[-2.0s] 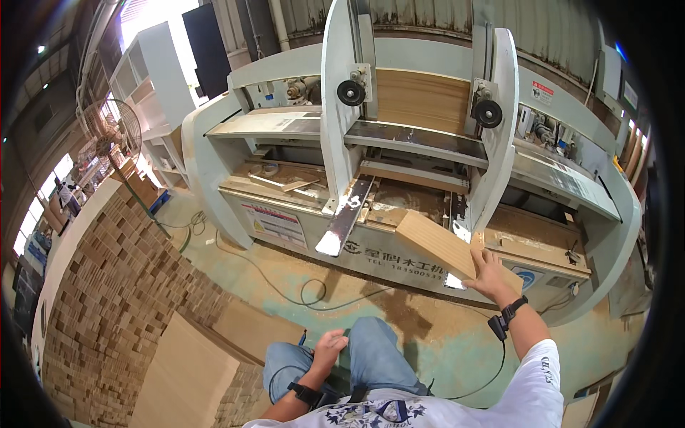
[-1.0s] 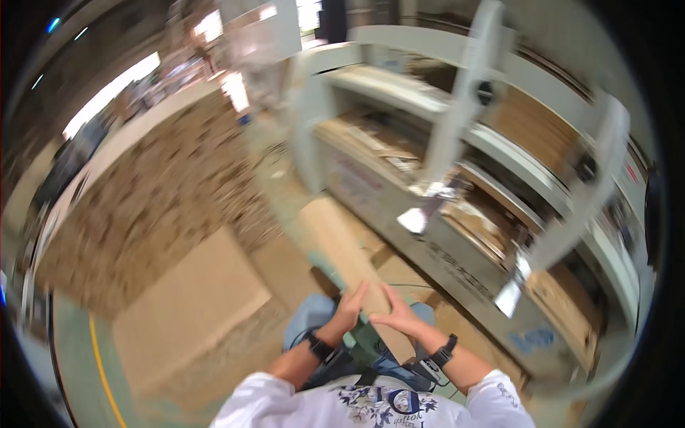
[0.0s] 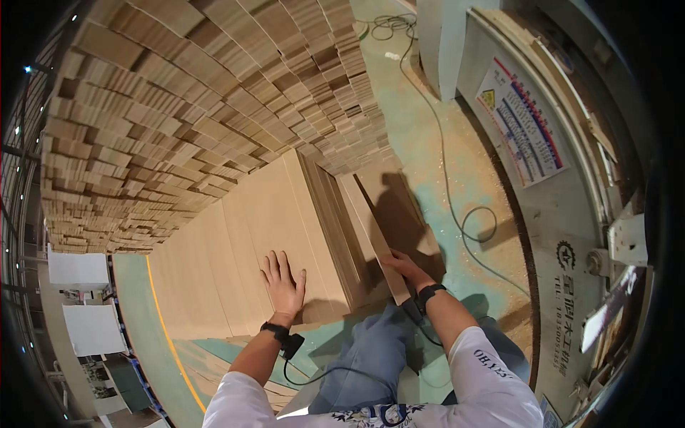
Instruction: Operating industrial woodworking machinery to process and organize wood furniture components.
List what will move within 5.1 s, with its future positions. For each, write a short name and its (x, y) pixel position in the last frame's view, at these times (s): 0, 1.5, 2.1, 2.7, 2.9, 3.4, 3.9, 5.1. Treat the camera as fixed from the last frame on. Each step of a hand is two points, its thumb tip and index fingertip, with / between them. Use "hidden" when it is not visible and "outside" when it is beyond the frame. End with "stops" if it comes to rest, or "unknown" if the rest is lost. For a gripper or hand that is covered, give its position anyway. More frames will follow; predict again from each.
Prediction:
left hand: (304, 272)/(282, 253) (420, 310)/(407, 293) outside outside outside outside outside outside
right hand: (384, 259)/(381, 253) (486, 398)/(484, 399) outside outside outside outside outside outside

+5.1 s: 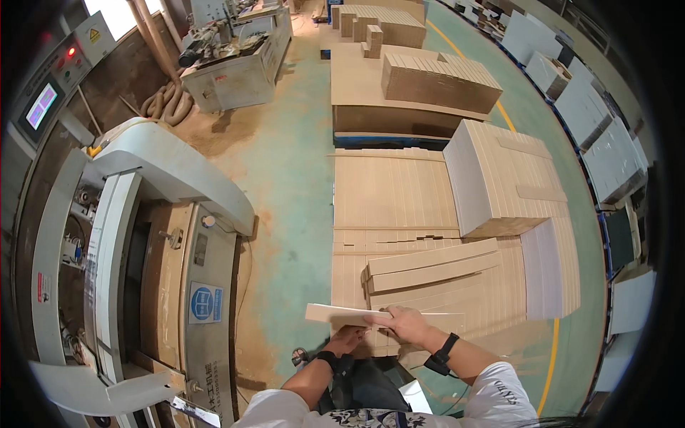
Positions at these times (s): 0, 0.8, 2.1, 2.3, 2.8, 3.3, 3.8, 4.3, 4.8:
bundle of long wooden boards: (366, 319) (146, 356) hidden hidden hidden hidden hidden hidden hidden
left hand: (361, 331)/(364, 325) (168, 362)/(170, 337) unknown
right hand: (384, 329)/(368, 317) (173, 385)/(123, 364) unknown

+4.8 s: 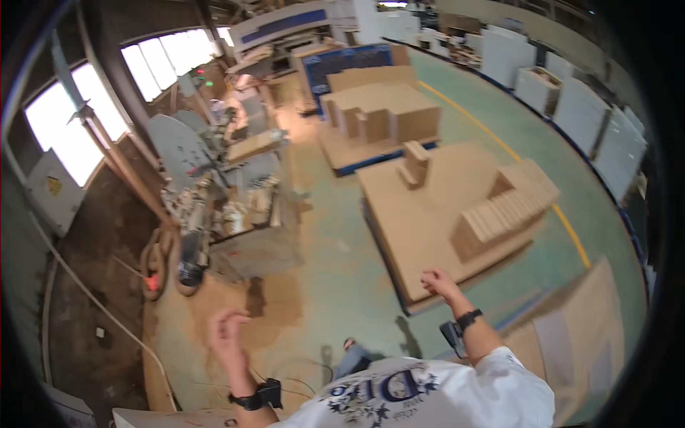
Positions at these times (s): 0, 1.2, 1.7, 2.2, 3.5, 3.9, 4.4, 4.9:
silver block with striped center: (277, 137) (273, 125) (266, 118) (294, 106) (236, 153) (228, 160) stops
left hand: (228, 328)/(226, 320) (272, 157)/(270, 148) (273, 153)/(270, 148) (270, 152)/(263, 147) (292, 144)/(275, 144) (292, 145)/(275, 142) (291, 138)/(273, 142) (282, 139)/(266, 142)
right hand: (423, 277)/(422, 274) (286, 146)/(278, 140) (286, 143)/(279, 144) (302, 117)/(301, 116) (240, 160)/(232, 173) (234, 167)/(224, 167) (255, 158)/(240, 164) (255, 157)/(238, 164)

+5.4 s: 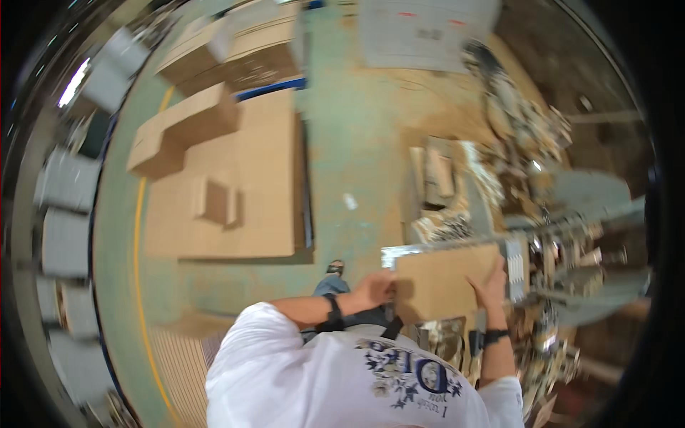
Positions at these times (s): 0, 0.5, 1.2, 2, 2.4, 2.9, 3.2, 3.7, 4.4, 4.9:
bundle of short boards with notched ends: (445, 282) (439, 283) (472, 253) (457, 289) (451, 291) (389, 262) (267, 216) (195, 182) (168, 174) (180, 181)
left hand: (394, 292)/(395, 282) (415, 285)/(418, 285) (415, 278)/(410, 255) (414, 295)/(423, 299) (409, 295)/(419, 302) (369, 238)/(382, 246) (258, 189)/(284, 201) (210, 189)/(212, 185) (205, 192)/(203, 191) (202, 207)/(212, 211)
right hand: (470, 279)/(500, 254) (478, 276)/(499, 261) (480, 263)/(509, 246) (485, 287)/(498, 269) (480, 286)/(491, 271) (463, 272)/(482, 248) (375, 239)/(389, 222) (258, 197)/(254, 203) unknown

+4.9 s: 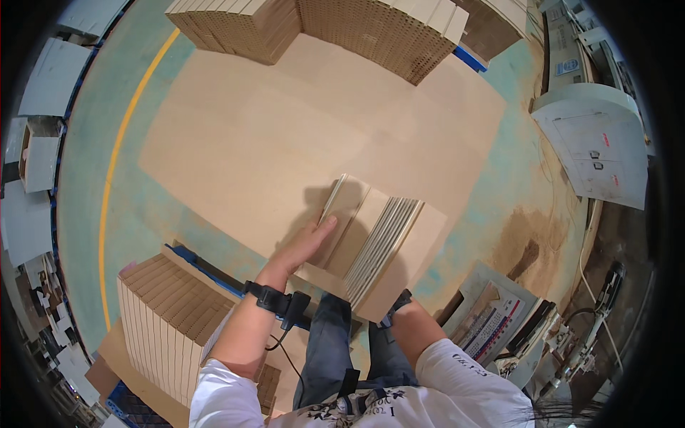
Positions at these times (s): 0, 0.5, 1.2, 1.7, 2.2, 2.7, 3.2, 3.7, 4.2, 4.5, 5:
bundle of short boards with notched ends: (393, 254) (383, 258) (415, 278) (386, 241) (368, 230) (366, 234) (366, 234) hidden hidden hidden hidden
left hand: (330, 218)/(330, 215) (334, 221)/(317, 200) (410, 286)/(398, 260) (383, 250)/(375, 234) (315, 330)/(307, 322) (399, 327)/(396, 325) (451, 379)/(444, 374) outside outside outside outside

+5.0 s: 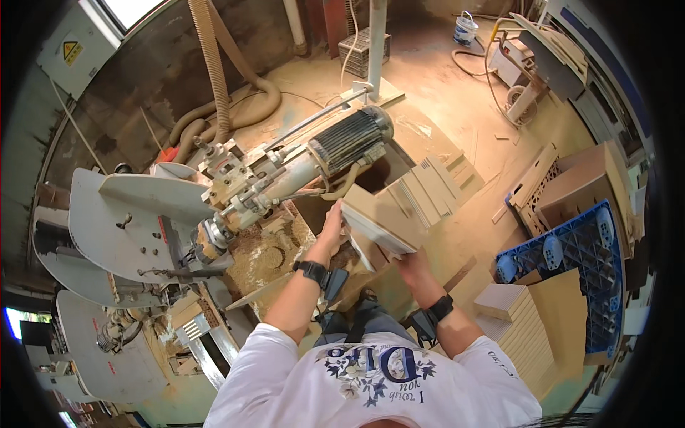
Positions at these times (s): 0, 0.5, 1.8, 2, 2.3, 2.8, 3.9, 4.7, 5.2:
stack of short white-edged boards: (379, 223) (363, 231) (31, 213) (35, 209) (51, 207) (101, 238) (152, 225) (134, 247) (134, 247)
left hand: (341, 200)/(353, 207) (328, 222)/(337, 225) (47, 219)/(52, 210) (45, 212)/(52, 206) (63, 212)/(72, 207) (136, 238)/(140, 238) (168, 235)/(174, 233) (152, 270)/(157, 271) (124, 424)/(123, 404)
right hand: (419, 234)/(404, 233) (393, 226)/(395, 202) unknown

